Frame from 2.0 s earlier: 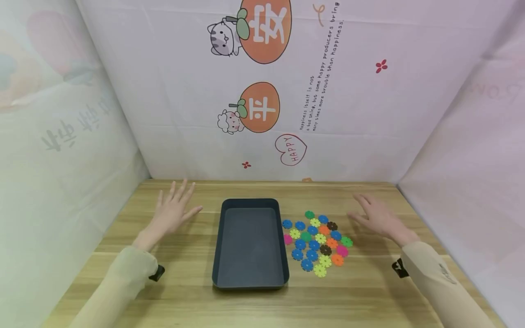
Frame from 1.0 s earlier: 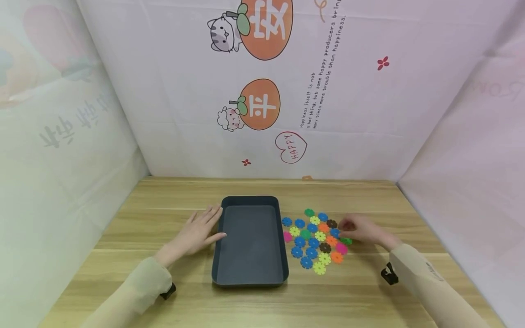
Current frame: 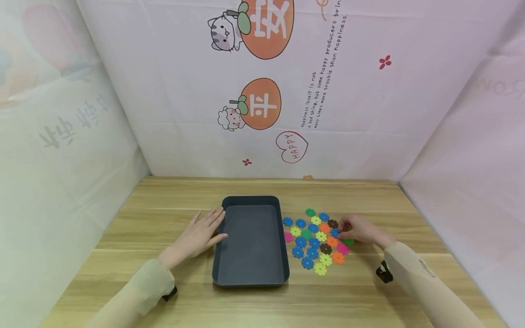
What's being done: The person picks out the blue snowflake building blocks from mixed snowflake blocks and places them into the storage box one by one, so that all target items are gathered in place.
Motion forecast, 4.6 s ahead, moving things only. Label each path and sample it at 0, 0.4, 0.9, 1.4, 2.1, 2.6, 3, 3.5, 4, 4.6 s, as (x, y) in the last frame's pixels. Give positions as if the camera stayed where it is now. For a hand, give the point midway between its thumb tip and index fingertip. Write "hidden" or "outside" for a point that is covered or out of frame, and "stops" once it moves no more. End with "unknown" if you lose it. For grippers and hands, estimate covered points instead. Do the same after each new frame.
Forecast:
blue snowflake block: (336, 232) (335, 232) (335, 231) (334, 230) (313, 225) (285, 228) (265, 239) (243, 254) (235, 262) (233, 267)
right hand: (343, 235) (342, 235) (342, 233) (341, 227) (320, 221) (294, 226) (274, 237) (251, 251) (243, 258) (242, 260)

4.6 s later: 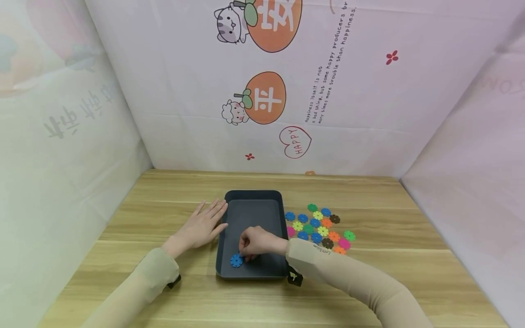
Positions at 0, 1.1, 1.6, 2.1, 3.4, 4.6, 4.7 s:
blue snowflake block: (326, 212) (326, 212) (326, 212) (326, 212) (326, 211) (290, 213) (284, 214)
right hand: (246, 254) (293, 210) (320, 204) (331, 208) (333, 212) (299, 211) (293, 213)

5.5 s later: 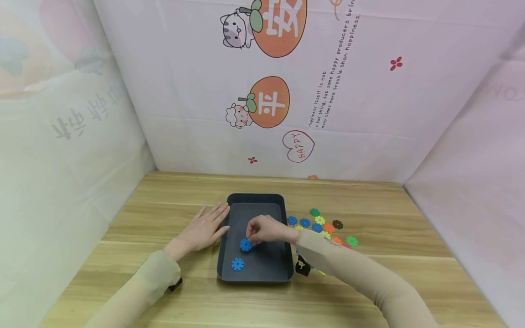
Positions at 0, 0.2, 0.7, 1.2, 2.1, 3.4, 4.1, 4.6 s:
blue snowflake block: (246, 244) (243, 247) (239, 249) stops
right hand: (253, 240) (251, 243) (248, 245) (248, 245) (288, 220) (322, 229) (323, 228) (320, 219)

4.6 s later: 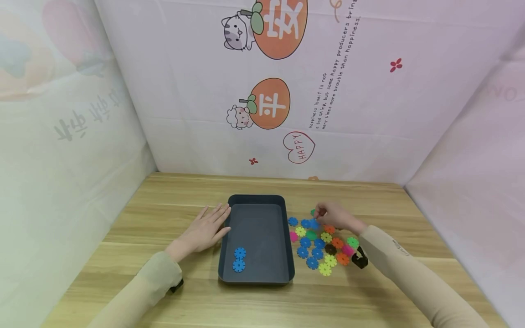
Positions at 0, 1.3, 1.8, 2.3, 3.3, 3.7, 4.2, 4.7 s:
blue snowflake block: (313, 224) (252, 234) (244, 240) stops
right hand: (321, 220) (259, 229) (250, 233) (247, 234) (249, 233) (266, 224) (303, 223) (321, 235)

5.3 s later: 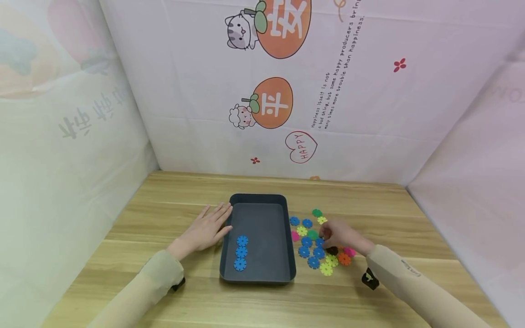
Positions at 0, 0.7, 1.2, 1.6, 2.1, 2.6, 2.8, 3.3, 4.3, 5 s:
blue snowflake block: (320, 242) (320, 240) (316, 231) (297, 218) (277, 219) (254, 226) (250, 227) (244, 229) stops
right hand: (326, 244) (327, 241) (323, 228) (307, 216) (285, 216) (262, 223) (257, 223) (253, 225) (286, 212) (315, 220)

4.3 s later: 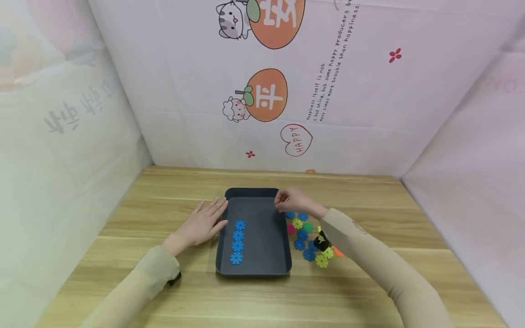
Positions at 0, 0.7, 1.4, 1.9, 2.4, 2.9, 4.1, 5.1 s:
blue snowflake block: (303, 216) (303, 216) (302, 216) (303, 213) (285, 202) (257, 204) (240, 215) (241, 216)
right hand: (281, 206) (311, 214) (309, 217) (310, 210) (294, 200) (266, 202) (248, 211) (271, 208)

